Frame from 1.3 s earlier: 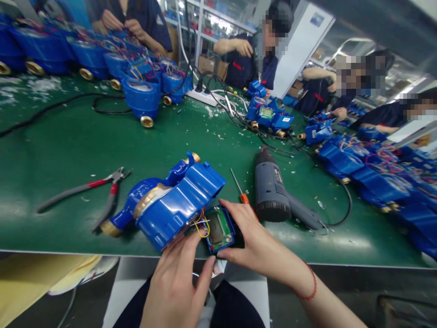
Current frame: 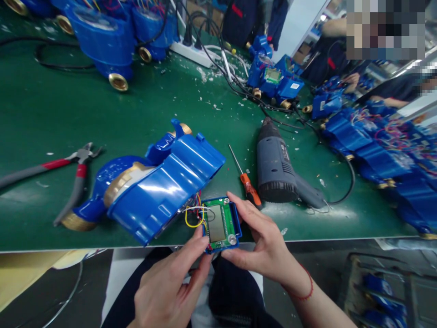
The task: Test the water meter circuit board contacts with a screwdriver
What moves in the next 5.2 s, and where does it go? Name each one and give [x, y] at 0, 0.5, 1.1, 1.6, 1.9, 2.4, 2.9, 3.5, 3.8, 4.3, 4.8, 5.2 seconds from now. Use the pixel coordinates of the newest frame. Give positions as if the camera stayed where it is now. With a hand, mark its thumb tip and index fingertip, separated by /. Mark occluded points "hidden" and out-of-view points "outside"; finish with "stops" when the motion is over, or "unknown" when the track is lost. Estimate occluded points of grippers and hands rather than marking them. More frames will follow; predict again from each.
LCD circuit board in blue case: [220, 223] [221, 223] [219, 225] [220, 227] [220, 229] [224, 229] [224, 226] [222, 229] [218, 234] [214, 228] stops
left hand: [202, 248]/[202, 239] [202, 251]/[208, 244] [202, 250]/[217, 251] [202, 247]/[197, 251] [209, 249]/[208, 249] [207, 247]/[214, 252] [182, 270]/[188, 263] [200, 256]/[205, 249] [211, 259]/[196, 213] [225, 261]/[211, 214] [229, 255]/[201, 200] [228, 264]/[194, 194]
right hand: [220, 256]/[226, 196] [225, 262]/[232, 194] [223, 259]/[232, 194] [225, 258]/[232, 194] [222, 263]/[230, 193] [225, 267]/[234, 196] [231, 273]/[241, 190] [227, 276]/[244, 194] [225, 283]/[241, 198] [222, 263]/[241, 209] [233, 257]/[232, 246] [226, 259]/[224, 260]

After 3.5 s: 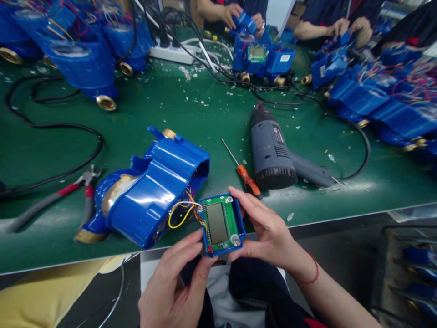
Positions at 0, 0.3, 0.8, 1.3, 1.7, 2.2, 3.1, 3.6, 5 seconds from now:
left hand: [204, 252]/[202, 246] [215, 254]/[193, 212] [225, 255]/[205, 212] [229, 248]/[199, 199] [230, 256]/[192, 195] [233, 257]/[193, 196] [231, 247]/[197, 199] stops
right hand: [229, 268]/[232, 188] [225, 275]/[228, 193] [221, 256]/[230, 203] [231, 250]/[227, 240] [225, 253]/[222, 254] [226, 253]/[222, 248] [218, 262]/[224, 241] [219, 255]/[223, 235] [228, 248]/[230, 219]

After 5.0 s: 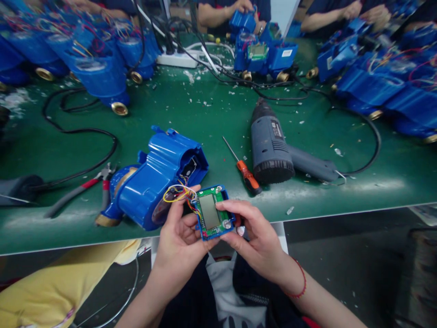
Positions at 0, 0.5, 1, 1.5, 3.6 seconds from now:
gray heat gun: [270, 148] [270, 148] [268, 150] [292, 148] [200, 109]
LCD circuit board in blue case: [214, 212] [215, 211] [211, 211] [208, 205] [209, 217]
orange-handled screwdriver: [242, 168] [242, 168] [242, 168] [242, 168] [256, 176]
left hand: [226, 234]/[195, 192] [227, 230]/[195, 188] [223, 226]/[190, 182] [218, 224]/[189, 180] [218, 237]/[197, 187]
right hand: [224, 235]/[223, 207] [230, 237]/[228, 203] [306, 173]/[308, 151] [335, 150]/[320, 137] [267, 189]/[259, 183]

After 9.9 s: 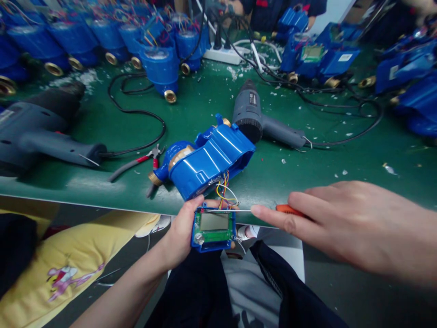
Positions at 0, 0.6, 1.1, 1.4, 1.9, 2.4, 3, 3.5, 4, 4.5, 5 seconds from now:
orange-handled screwdriver: [280, 210] [279, 212] [277, 212] [267, 214] [274, 213] [270, 213] [288, 215] [285, 218] [266, 208] [260, 206] [283, 211]
left hand: [205, 196]/[226, 198] [205, 197]/[225, 199] [205, 195]/[226, 205] [209, 194]/[233, 205] [211, 193]/[240, 208] [207, 193]/[241, 211] [210, 192]/[247, 208] [210, 193]/[246, 206] [209, 191]/[246, 206] [212, 194]/[243, 206] [210, 191]/[251, 206]
right hand: [300, 218]/[257, 210] [298, 217]/[255, 212] [295, 220]/[258, 211] [278, 224]/[248, 217] [288, 217]/[257, 211] [278, 218]/[252, 211] [301, 224]/[267, 213] [307, 225]/[263, 215] [281, 216]/[252, 209] [273, 215]/[250, 204] [289, 220]/[269, 202]

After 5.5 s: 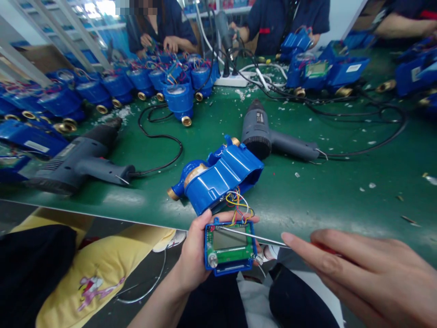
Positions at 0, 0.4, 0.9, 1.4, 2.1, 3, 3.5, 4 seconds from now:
orange-handled screwdriver: [307, 246] [298, 241] [294, 237] [280, 222] [284, 236] [283, 214] [288, 238] [280, 220]
left hand: [218, 208]/[255, 218] [219, 206]/[258, 218] [220, 207]/[258, 220] [220, 209]/[252, 225] [215, 206]/[249, 213] [220, 210]/[247, 224] [211, 204]/[248, 208] [215, 209]/[246, 220]
right hand: [327, 265]/[286, 242] [326, 259]/[281, 236] [315, 248]/[274, 233] [299, 226]/[270, 223] [312, 245]/[269, 234] [302, 223]/[269, 212] [313, 248]/[273, 233] [299, 231]/[267, 220]

